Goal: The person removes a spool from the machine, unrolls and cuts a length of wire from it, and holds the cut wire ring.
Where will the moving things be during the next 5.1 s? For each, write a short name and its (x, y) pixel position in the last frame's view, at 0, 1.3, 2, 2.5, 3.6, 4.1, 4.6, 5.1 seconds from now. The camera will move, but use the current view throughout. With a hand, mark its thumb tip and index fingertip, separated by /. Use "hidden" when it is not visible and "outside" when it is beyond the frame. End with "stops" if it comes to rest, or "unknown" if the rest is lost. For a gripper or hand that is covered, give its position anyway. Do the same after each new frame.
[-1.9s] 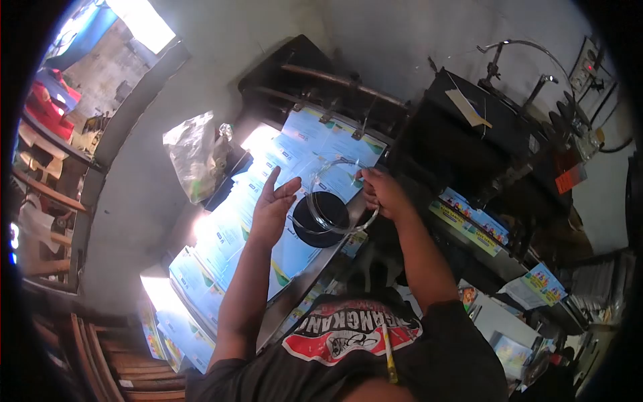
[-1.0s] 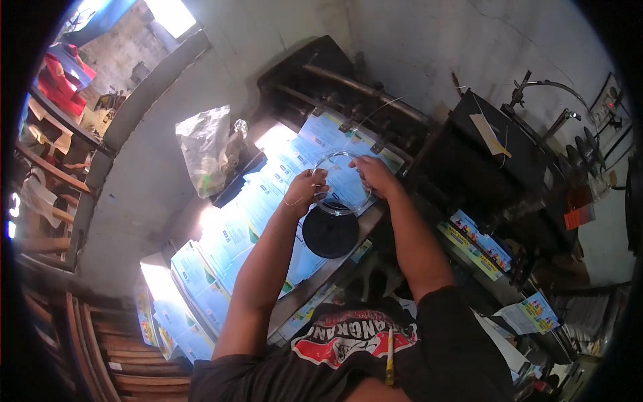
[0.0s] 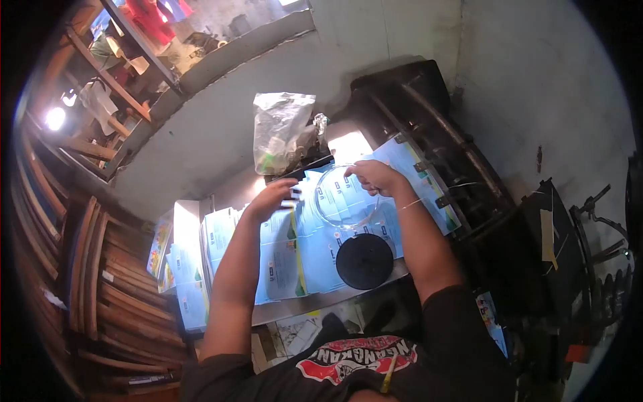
coiled silver wire ring: (347, 196) (312, 303) (341, 335) (392, 335) (424, 308) (451, 343) (432, 317) (414, 273)
left hand: (293, 189)/(297, 183) (298, 275)/(299, 284) (326, 312)/(327, 319) (324, 329)/(321, 333) (354, 290)/(363, 274) (351, 314)/(364, 306) (378, 322)/(393, 315) (341, 284)/(351, 269)
right hand: (352, 170)/(347, 176) (343, 303)/(336, 301) (367, 324)/(361, 323) (424, 336)/(418, 331) (461, 298)/(452, 295) (486, 344)/(481, 339) (466, 298)/(456, 294) (448, 240)/(434, 240)

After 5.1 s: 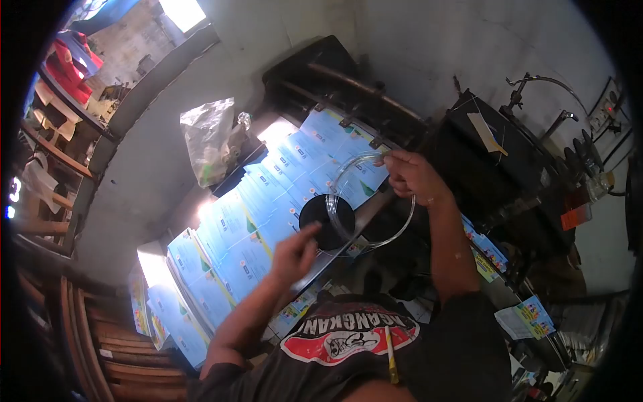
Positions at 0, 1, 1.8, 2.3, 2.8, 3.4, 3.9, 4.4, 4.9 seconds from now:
coiled silver wire ring: (372, 200) (367, 214) (348, 195) (342, 201) (299, 243) (313, 248) (342, 207) (324, 185) (256, 197)
left hand: (312, 243)/(315, 226) (365, 177)/(361, 194) (312, 153)/(316, 168) (306, 163)/(311, 179) (264, 215)/(271, 228) (281, 213)/(285, 228) (307, 172)/(309, 183) (288, 149)/(288, 162) (221, 178)/(224, 185)
right hand: (388, 158)/(377, 164) (407, 183)/(391, 189) (324, 226)/(315, 193) (327, 213)/(344, 190) (311, 242)/(312, 196) (377, 267)/(376, 261) (375, 283)/(372, 279) (414, 224)/(413, 220) (359, 167)/(363, 170)

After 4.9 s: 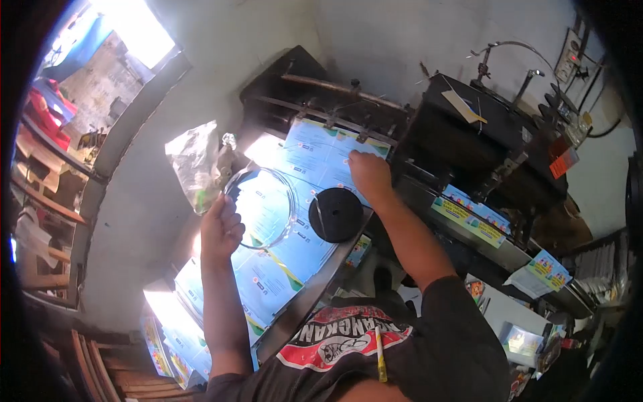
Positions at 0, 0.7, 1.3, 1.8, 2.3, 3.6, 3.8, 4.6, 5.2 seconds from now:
coiled silver wire ring: (259, 208) (248, 285) (355, 293) (401, 283) (424, 256) (410, 259) (413, 258) (422, 280) (320, 225)
left hand: (221, 195)/(225, 201) (211, 264)/(218, 274) (338, 258)/(341, 271) (389, 269)/(394, 281) (409, 252)/(413, 264) (377, 258)/(379, 273) (380, 257)/(384, 274) (386, 276)/(385, 298) (282, 215)/(287, 225)
right hand: (352, 162)/(356, 165) (300, 262)/(302, 257) (371, 255)/(371, 243) (419, 261)/(411, 261) (465, 238)/(453, 233) (460, 254)/(428, 245) (463, 244)/(417, 236) (364, 235)/(372, 218) (366, 171)/(366, 167)

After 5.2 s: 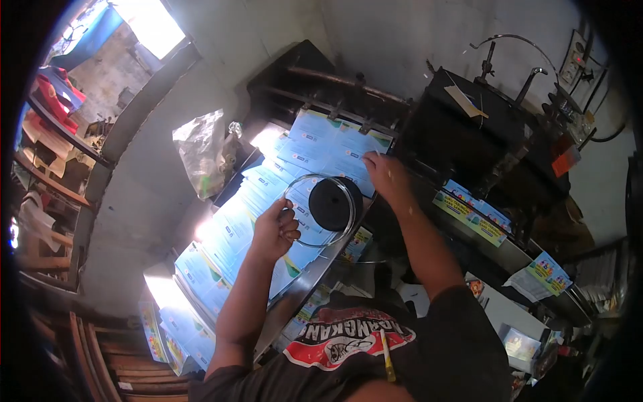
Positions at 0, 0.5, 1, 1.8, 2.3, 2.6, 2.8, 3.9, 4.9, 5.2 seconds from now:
coiled silver wire ring: (318, 210) (258, 238) (298, 293) (341, 311) (355, 302) (366, 310) (372, 300) (385, 300) (391, 259) (396, 264)
left hand: (282, 199)/(286, 208) (223, 241)/(229, 245) (261, 287)/(269, 294) (313, 327)/(326, 335) (342, 328)/(356, 337) (352, 319)/(362, 320) (347, 301)/(356, 300) (354, 285)/(361, 294) (358, 254)/(359, 259) (369, 265)/(372, 271)
right hand: (367, 160)/(366, 157) (284, 193)/(286, 194) (335, 251)/(332, 229) (385, 319)/(370, 308) (376, 303)/(365, 305) (389, 288)/(384, 296) (389, 274)/(386, 283) (402, 273)/(400, 278) (419, 262)/(410, 268) (426, 258)/(417, 264)

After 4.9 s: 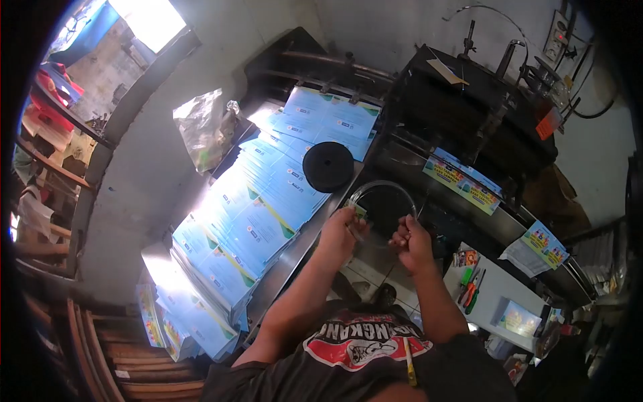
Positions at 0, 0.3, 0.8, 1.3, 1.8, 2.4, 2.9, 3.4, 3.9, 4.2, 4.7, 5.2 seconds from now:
coiled silver wire ring: (383, 213) (388, 220) (384, 220) (370, 201) (373, 198) (361, 192) (364, 191) (364, 181) (375, 193) (370, 197) (381, 179) (364, 144)
left hand: (350, 208)/(352, 214) (362, 222)/(364, 228) (357, 210)/(359, 219) (340, 201)/(345, 217) (329, 199)/(354, 202) (321, 187)/(334, 205) (322, 186)/(337, 200) (324, 187)/(345, 180) (341, 189)/(349, 205) (341, 194)/(350, 212) (358, 201)/(366, 207) (342, 133)/(342, 129)
right hand: (410, 216)/(402, 223) (417, 214)/(408, 220) (409, 199)/(405, 207) (393, 198)/(396, 177) (399, 195)/(404, 173) (424, 201)/(414, 182) (388, 195)/(394, 171) (393, 178)/(394, 161) (396, 178)/(398, 172) (401, 211)/(399, 203) (414, 184)/(406, 182) (392, 131)/(382, 134)

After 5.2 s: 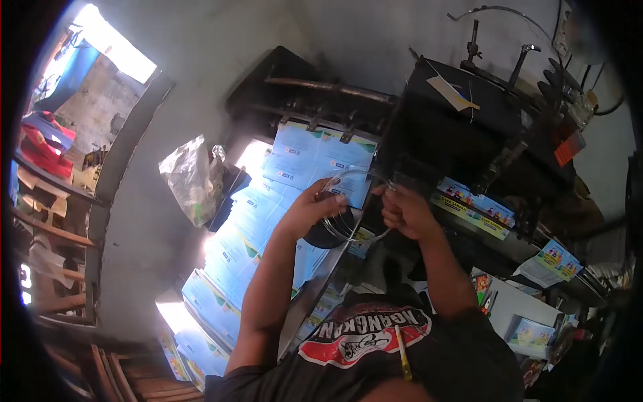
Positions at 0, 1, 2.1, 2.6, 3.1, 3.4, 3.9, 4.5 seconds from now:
coiled silver wire ring: (359, 205) (289, 189) (278, 294) (350, 308) (421, 252) (411, 225) (373, 188) (337, 171)
left hand: (333, 193)/(334, 183) (259, 171)/(265, 180) (273, 261)/(275, 274) (326, 283)/(329, 294) (353, 284)/(353, 293) (374, 207)/(367, 184) (368, 165)/(368, 152) (346, 130)/(345, 139)
right hand: (390, 189)/(378, 192) (300, 170)/(305, 167) (356, 244)/(363, 235) (377, 304)/(370, 301) (456, 252)/(449, 251) (454, 215)/(445, 214) (387, 167)/(383, 169) (339, 146)/(339, 145)

